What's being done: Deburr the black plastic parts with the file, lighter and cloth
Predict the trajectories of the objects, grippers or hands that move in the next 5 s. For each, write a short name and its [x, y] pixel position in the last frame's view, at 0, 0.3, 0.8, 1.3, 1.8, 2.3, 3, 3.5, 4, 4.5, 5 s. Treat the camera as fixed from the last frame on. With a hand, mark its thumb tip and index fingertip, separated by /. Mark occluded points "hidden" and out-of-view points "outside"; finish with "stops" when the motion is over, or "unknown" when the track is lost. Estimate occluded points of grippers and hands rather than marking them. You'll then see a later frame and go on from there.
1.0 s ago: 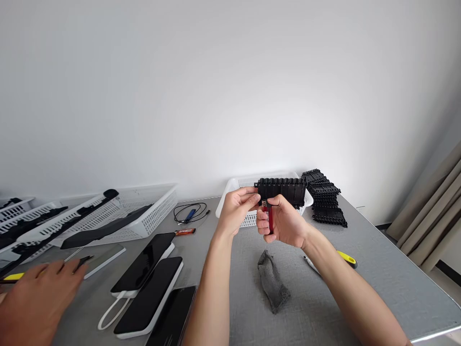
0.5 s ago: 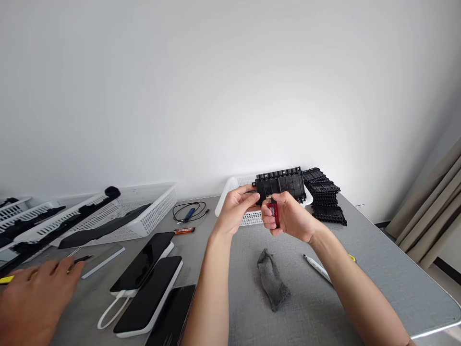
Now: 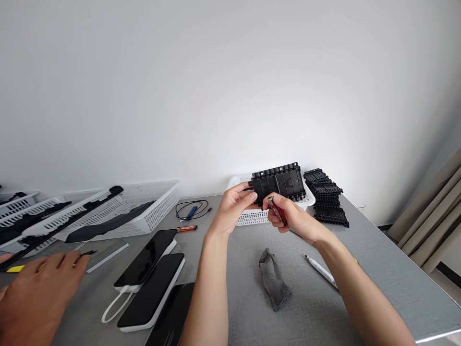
black ribbed plastic part: [277, 183] [280, 183] [283, 188] [291, 190] [291, 190] [276, 187] [278, 186] [288, 189] [270, 173] [279, 182] [276, 194]
red lighter: [279, 211] [280, 211] [275, 216] [275, 216] [278, 212] [288, 203] [289, 203] [279, 211] [311, 185] [313, 185] [307, 184]
left hand: [260, 194]/[260, 185] [267, 199]/[266, 188] [271, 202]/[272, 194] [271, 201]/[277, 198] [273, 202]/[277, 199] [263, 200]/[263, 192] [265, 199]/[265, 191] [268, 200]/[274, 201] [262, 189]/[257, 181] [269, 194]/[270, 184] [266, 195]/[265, 183]
right hand: [270, 200]/[268, 212] [273, 197]/[272, 210] [269, 200]/[271, 220] [274, 202]/[276, 215] [276, 200]/[278, 210] [289, 192]/[290, 202] [289, 191]/[290, 202] [276, 197]/[277, 211] [292, 181]/[304, 186] [294, 182]/[308, 186] [290, 186]/[304, 190]

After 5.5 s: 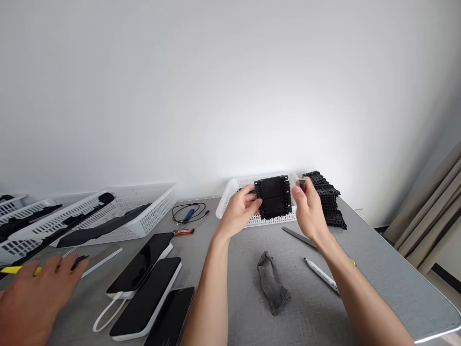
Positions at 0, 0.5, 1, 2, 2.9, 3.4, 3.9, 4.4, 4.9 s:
black ribbed plastic part: [274, 197] [277, 191] [279, 192] [278, 193] [270, 184] [272, 191] [268, 191] [279, 194] [282, 196]
red lighter: [303, 186] [281, 210] [283, 208] [282, 209] [298, 196] [306, 189] [289, 204] [269, 222] [273, 219]
left hand: [266, 198]/[264, 189] [268, 203]/[268, 195] [269, 205]/[271, 199] [269, 204]/[271, 199] [252, 202]/[249, 186] [253, 193]/[252, 194] [257, 197]/[247, 195] [265, 203]/[257, 200] [265, 204]/[260, 202]
right hand: [289, 188]/[297, 196] [275, 197]/[278, 209] [279, 199]/[280, 207] [277, 194]/[278, 207] unknown

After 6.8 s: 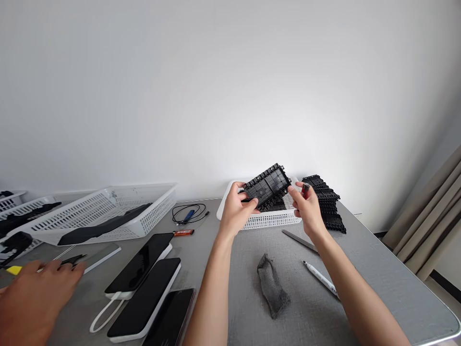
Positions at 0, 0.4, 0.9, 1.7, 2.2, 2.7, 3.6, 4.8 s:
black ribbed plastic part: [266, 185] [275, 194] [278, 200] [277, 193] [282, 193] [280, 194] [266, 188] [274, 180]
red lighter: [305, 189] [303, 192] [303, 194] [283, 211] [287, 210] [287, 209] [292, 207] [301, 203]
left hand: [261, 199]/[249, 190] [268, 198]/[264, 189] [265, 197]/[262, 189] [268, 200]/[267, 191] [272, 202]/[273, 192] [270, 202]/[271, 192] [258, 190]/[252, 185] [264, 194]/[259, 187]
right hand: [288, 188]/[297, 192] [286, 188]/[295, 198] [286, 191]/[288, 195] [277, 198]/[280, 210] [283, 200]/[284, 207] [283, 198]/[283, 206] [285, 191]/[282, 198] [296, 186]/[297, 201]

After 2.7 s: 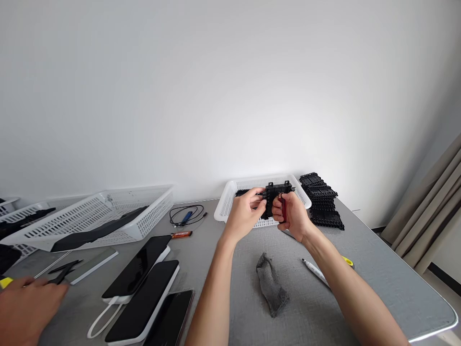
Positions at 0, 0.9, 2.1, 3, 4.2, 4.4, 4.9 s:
black ribbed plastic part: [277, 192] [263, 187] [270, 179] [285, 187] [271, 183] [269, 182] [267, 181]
red lighter: [283, 208] [289, 205] [297, 201] [277, 215] [288, 205] [287, 205] [304, 185]
left hand: [266, 201]/[267, 191] [254, 189]/[248, 184] [260, 193]/[255, 186] [268, 201]/[265, 194] [258, 196]/[253, 189] stops
right hand: [280, 197]/[280, 205] [282, 190]/[279, 197] [292, 185]/[294, 199] [275, 204]/[277, 213] [285, 194]/[287, 205] [284, 188]/[286, 204] [289, 187]/[293, 187]

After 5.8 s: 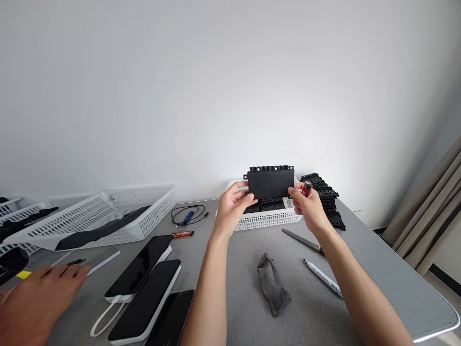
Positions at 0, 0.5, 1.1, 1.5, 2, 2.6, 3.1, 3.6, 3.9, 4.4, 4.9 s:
black ribbed plastic part: [271, 182] [276, 178] [268, 183] [272, 191] [272, 191] [266, 194] [265, 193] [267, 193] [267, 192] [264, 190] [263, 190]
red lighter: [306, 189] [310, 189] [309, 188] [313, 187] [309, 187] [313, 224] [289, 271] [287, 274] [294, 279] stops
flat file with yellow-black handle: [316, 247] [316, 247] [316, 247] [316, 247] [316, 247] [316, 247] [316, 247] [316, 247] [316, 247] [316, 251] [325, 255]
left hand: [256, 194]/[253, 185] [231, 191]/[231, 204] [253, 190]/[249, 182] [251, 195]/[254, 191] [251, 191]/[253, 188] [253, 199]/[246, 186] [252, 198]/[245, 185] [253, 198]/[246, 185] [254, 198]/[246, 185] [251, 197]/[243, 185] [249, 194]/[240, 183]
right hand: [288, 190]/[296, 191] [292, 186]/[301, 190] [289, 189]/[292, 188] [294, 185]/[295, 188] [293, 190]/[300, 189] [304, 225]/[309, 228] [300, 281]/[286, 261] [296, 279]/[285, 263] [267, 279]/[263, 266] [321, 250]/[317, 247] [329, 253]/[328, 263]

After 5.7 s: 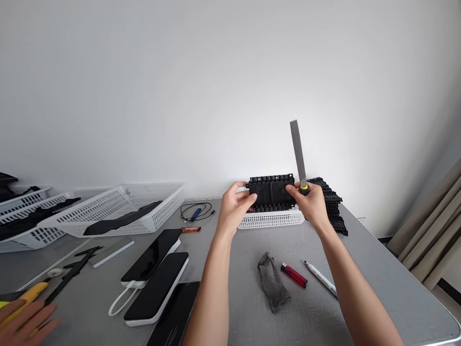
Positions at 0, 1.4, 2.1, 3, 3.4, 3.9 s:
black ribbed plastic part: [272, 192] [267, 193] [263, 193] stops
flat file with yellow-black handle: [301, 168] [275, 198] [279, 193] [275, 194] [285, 187] [288, 186]
right hand: [287, 187]/[295, 195] [277, 197]/[291, 209] [283, 191]/[296, 202] [280, 191]/[293, 203] [288, 188]/[301, 201] [291, 186]/[304, 201]

